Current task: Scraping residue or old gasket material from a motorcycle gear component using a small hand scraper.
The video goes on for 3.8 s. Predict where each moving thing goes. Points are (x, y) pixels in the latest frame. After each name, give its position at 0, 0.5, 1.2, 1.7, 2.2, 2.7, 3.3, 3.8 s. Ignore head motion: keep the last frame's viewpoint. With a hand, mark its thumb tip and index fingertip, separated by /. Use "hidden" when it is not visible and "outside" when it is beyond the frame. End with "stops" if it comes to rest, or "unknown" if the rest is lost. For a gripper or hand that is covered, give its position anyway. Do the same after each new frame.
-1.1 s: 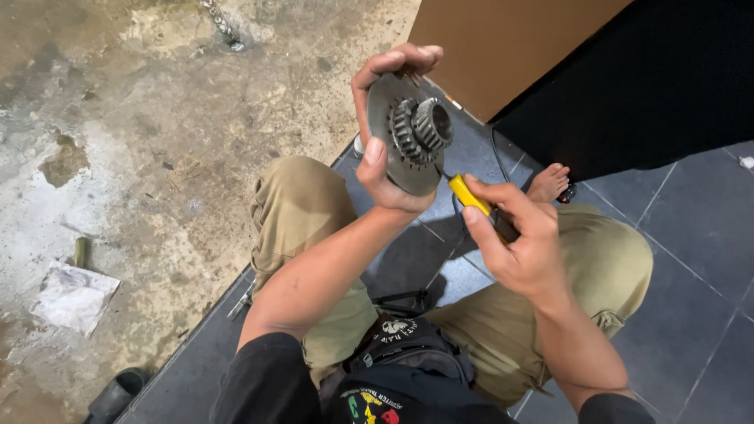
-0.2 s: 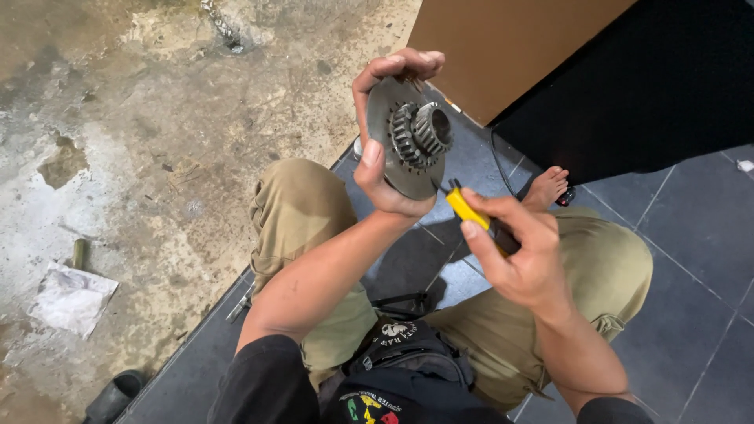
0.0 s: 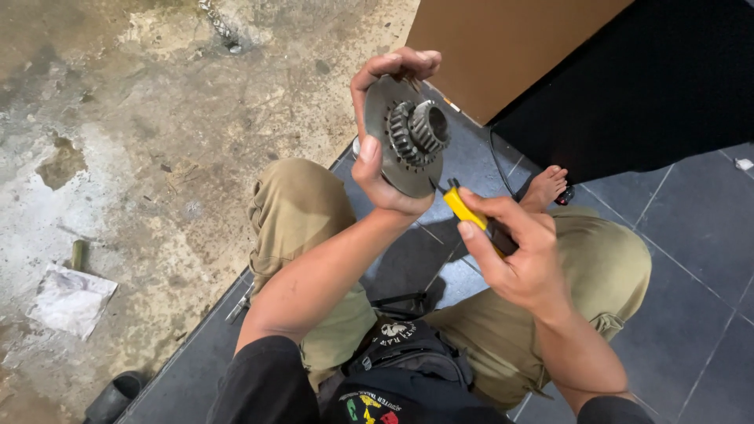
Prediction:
metal gear with round plate: (404, 135) (409, 136) (472, 165) (482, 166) (463, 142) (430, 104) (433, 108) (442, 105)
yellow-handled scraper knife: (472, 216) (474, 215) (519, 163) (528, 163) (527, 161) (504, 171) (491, 177) (496, 179)
left hand: (377, 144)/(398, 63) (383, 143)/(405, 64) (451, 121)/(501, 94) (451, 114)/(523, 117) (423, 83)/(514, 84) (388, 54)/(472, 26) (395, 57)/(476, 20) (400, 52)/(487, 20)
right hand: (465, 228)/(464, 199) (467, 226)/(465, 198) (483, 169)/(496, 139) (493, 172)/(508, 145) (499, 186)/(517, 115) (499, 182)/(500, 143) (480, 189)/(487, 157) (486, 192)/(496, 159)

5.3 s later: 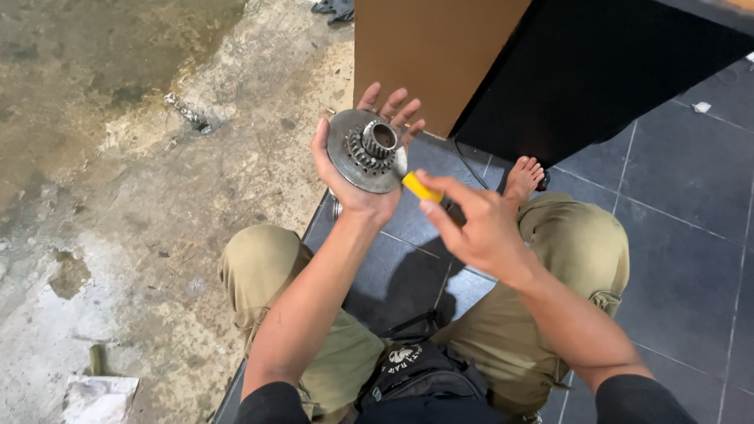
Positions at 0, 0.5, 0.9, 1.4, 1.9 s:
right hand: (427, 207)/(423, 178) (425, 214)/(417, 186) (414, 217)/(411, 197) (413, 220)/(412, 200) (424, 214)/(423, 188)

